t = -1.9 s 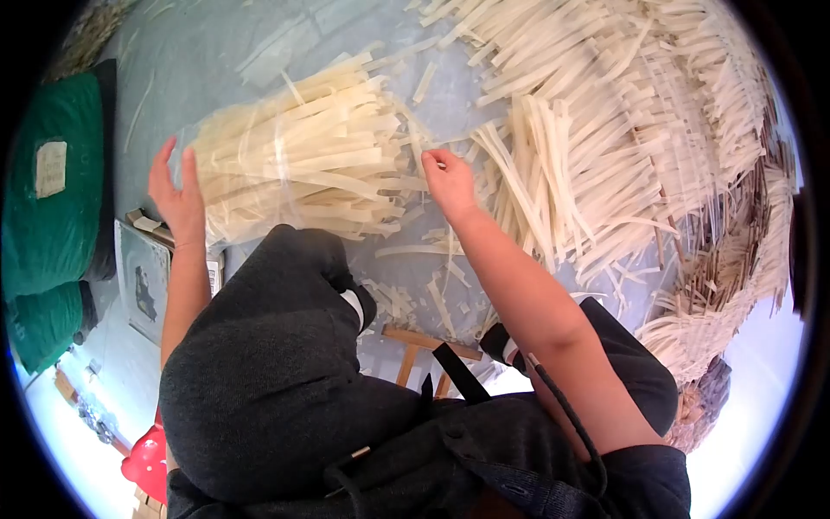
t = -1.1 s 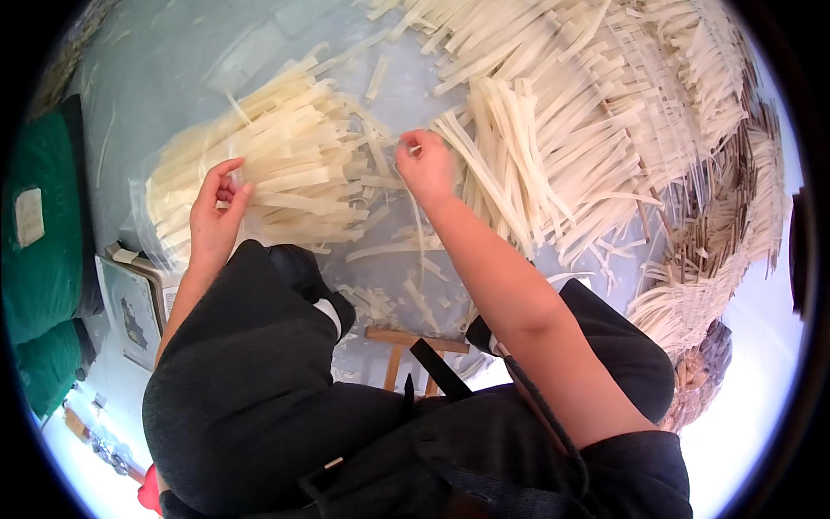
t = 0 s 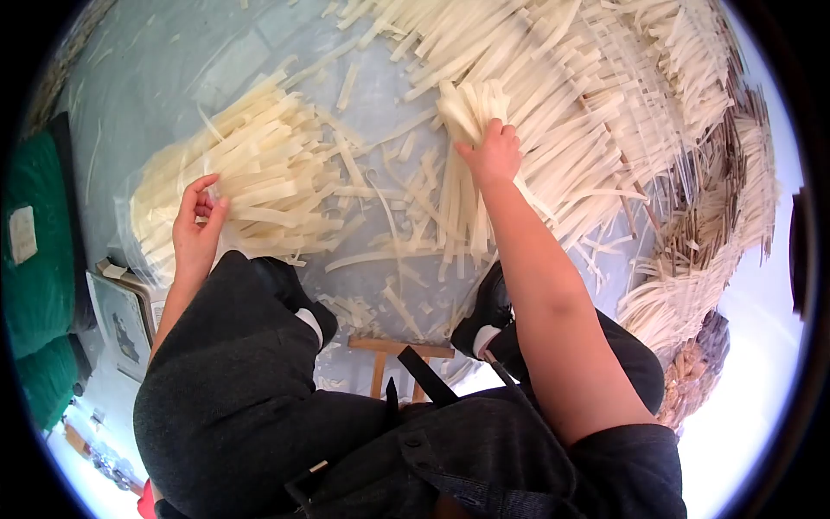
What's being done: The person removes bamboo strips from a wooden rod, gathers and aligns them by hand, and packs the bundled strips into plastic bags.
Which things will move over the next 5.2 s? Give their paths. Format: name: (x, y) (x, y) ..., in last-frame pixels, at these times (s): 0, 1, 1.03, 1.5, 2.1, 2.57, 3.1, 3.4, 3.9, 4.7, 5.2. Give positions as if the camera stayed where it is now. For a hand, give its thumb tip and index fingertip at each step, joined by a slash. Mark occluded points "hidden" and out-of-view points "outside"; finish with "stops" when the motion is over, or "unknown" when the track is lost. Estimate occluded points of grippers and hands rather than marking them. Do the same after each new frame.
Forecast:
clear plastic bag of pale strips: (233, 184) (233, 184) (233, 184) (233, 184) (233, 184) (233, 184) (233, 184) (239, 189) (236, 191) (229, 196) (222, 199)
thick bunch of pale strips: (493, 145) (538, 168) (541, 168) (379, 198) (277, 220) (245, 240) (284, 173) (286, 128) (267, 160) (250, 172) (235, 177)
left hand: (225, 202)/(217, 179) (218, 204)/(210, 174) (215, 200)/(206, 170) (372, 232)/(379, 181) (281, 184)/(300, 178) (225, 180)/(243, 197) (211, 175)/(245, 175) (205, 170)/(193, 168) (196, 186)/(197, 181) (206, 201)/(195, 180) (212, 196)/(205, 174)
right hand: (461, 147)/(490, 128) (523, 159)/(522, 140) (528, 160)/(526, 141) (358, 195)/(351, 164) (196, 133)/(222, 60) (252, 290)/(251, 171) (309, 207)/(306, 158) (314, 165)/(306, 125) (305, 164)/(297, 150) (278, 180)/(273, 163) (272, 190)/(265, 168)

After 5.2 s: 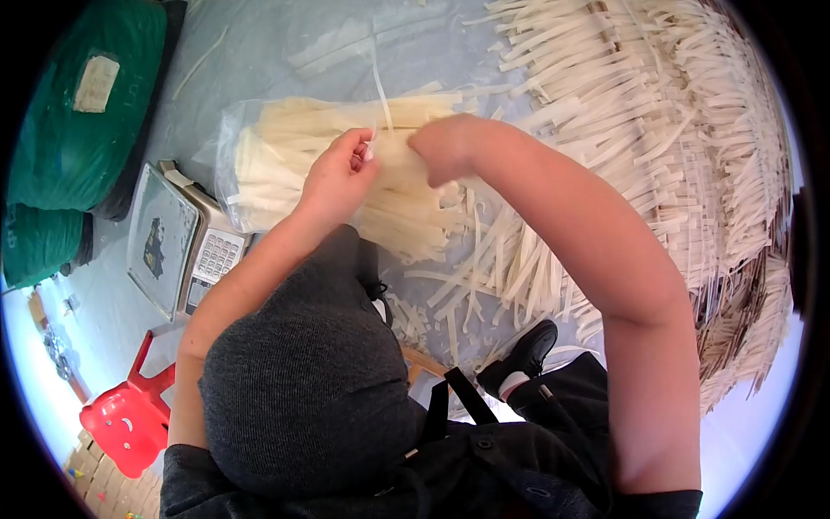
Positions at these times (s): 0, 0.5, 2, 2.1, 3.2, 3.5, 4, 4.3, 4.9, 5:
clear plastic bag of pale strips: (340, 166) (345, 159) (345, 159) (345, 159) (350, 160) (347, 179) (205, 182) (148, 207) (153, 234) (153, 234)
left hand: (373, 161)/(369, 137) (250, 107)/(247, 101) (429, 147)/(445, 134) (420, 141)/(443, 126) (355, 162)/(355, 171) (333, 227)/(338, 236) (266, 241)/(291, 209) (162, 252)/(169, 224) (224, 263)/(231, 256) (266, 269)/(277, 266)
right hand: (436, 186)/(427, 162) (459, 134)/(471, 100) (466, 160)/(466, 162) (473, 153)/(474, 156) (384, 225)/(383, 206) (361, 192)/(359, 191) (116, 323)/(106, 298) (112, 352)/(94, 309) (180, 309)/(171, 295) (186, 311)/(188, 300)

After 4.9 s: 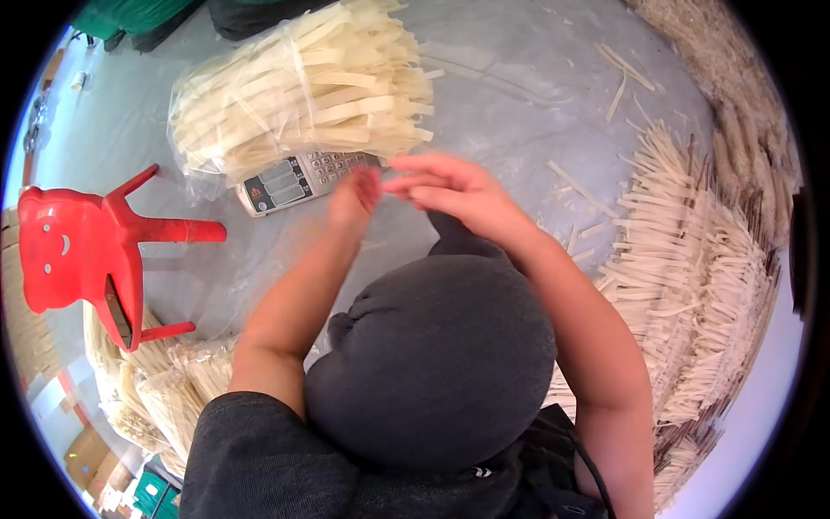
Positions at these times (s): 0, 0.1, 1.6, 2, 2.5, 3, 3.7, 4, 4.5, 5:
bunch of pale strips: hidden hidden (575, 324) (578, 328) (628, 355) (658, 416) (636, 415) (674, 329) (478, 131) (395, 62)
left hand: (354, 171)/(366, 171) (400, 211)/(407, 215) (561, 318)/(560, 301) (565, 296)/(559, 293) (618, 333)/(602, 308) (548, 384)/(564, 380) (695, 410)/(683, 387) (699, 351)/(684, 337) outside (283, 75)/(266, 69)
right hand: (414, 196)/(389, 168) (441, 208)/(415, 192) (572, 327)/(583, 328) (581, 316)/(578, 313) (629, 345)/(630, 341) (654, 417)/(661, 406) (632, 437)/(656, 408) unknown

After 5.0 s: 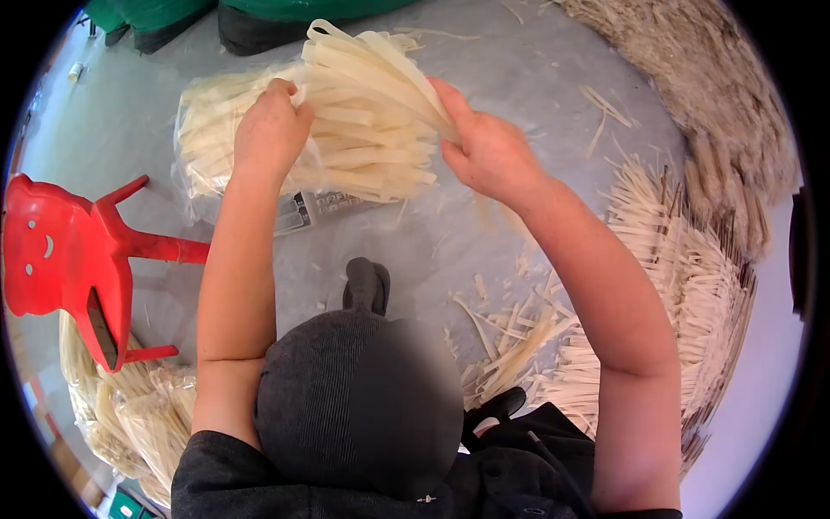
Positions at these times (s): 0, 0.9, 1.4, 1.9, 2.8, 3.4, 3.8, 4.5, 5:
bunch of pale strips: (428, 106) (353, 96) hidden hidden hidden hidden hidden hidden hidden
thin bunch of pale strips: hidden hidden hidden hidden (561, 329) (555, 351) (504, 251) (388, 112) (374, 124)
left hand: (309, 102)/(290, 92) (305, 108)/(302, 88) (305, 105)/(299, 80) (245, 88)/(210, 58) (449, 247)/(458, 246) (475, 266)/(482, 257) (471, 183)/(473, 167) (294, 104)/(292, 87) (311, 108)/(313, 89)
right hand: (455, 144)/(440, 96) (370, 122)/(363, 95) (371, 103)/(401, 83) (482, 137)/(472, 137) (567, 315)/(565, 318) (559, 331)/(559, 333) (511, 280)/(507, 255) (402, 130)/(383, 105) (488, 127)/(519, 101)

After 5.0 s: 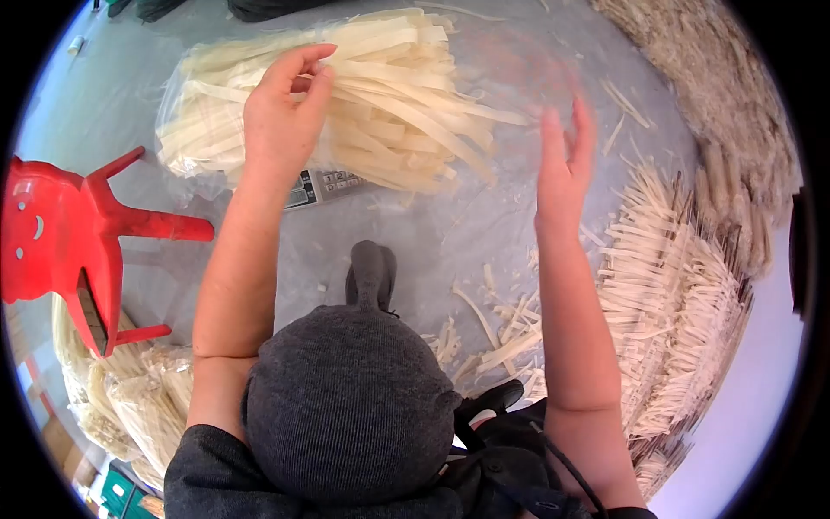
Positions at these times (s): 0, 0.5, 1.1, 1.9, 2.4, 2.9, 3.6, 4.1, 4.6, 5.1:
a few long pale strips: hidden hidden hidden (429, 129) (482, 143) (436, 121) (476, 125) (426, 101) (515, 123) (529, 332)
left hand: (330, 73)/(333, 52) (274, 75)/(261, 38) (291, 65)/(285, 39) (360, 123)/(367, 89) (355, 118)/(352, 72) (358, 118)/(341, 73) (357, 116)/(336, 80) (383, 111)/(390, 88) (365, 106)/(360, 86) (290, 62)/(304, 47)
right hand: (531, 115)/(562, 92) (531, 136)/(545, 118) (537, 193)/(530, 185) (511, 181)/(515, 179) (553, 213)/(556, 202) (452, 133)/(466, 130) (547, 143)/(546, 143) (432, 108)/(433, 99) (569, 105)/(559, 99) (560, 300)/(557, 301)

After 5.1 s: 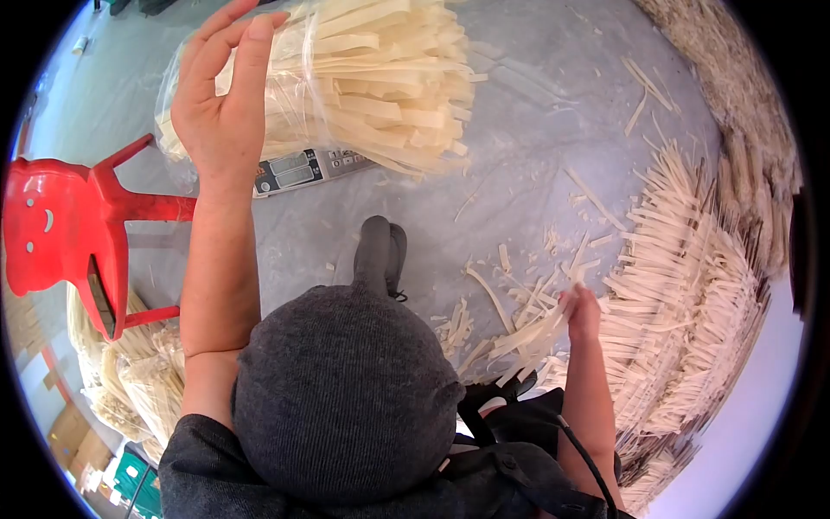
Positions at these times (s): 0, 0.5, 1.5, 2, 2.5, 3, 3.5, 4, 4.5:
clear plastic bag of pale strips: (314, 86) (314, 86) (695, 390) (557, 331) (538, 290) (583, 355) (579, 395) (587, 395) (558, 384)
left hand: (260, 32)/(277, 16) (302, 35)/(294, 19) unknown
right hand: (578, 285)/(575, 286) (547, 243)/(560, 227) (681, 313)/(662, 270) (603, 360)/(595, 336) (562, 305)/(551, 294) (604, 362)/(605, 350) (610, 397)/(607, 399) (621, 396)/(617, 390) (580, 376)/(645, 344)

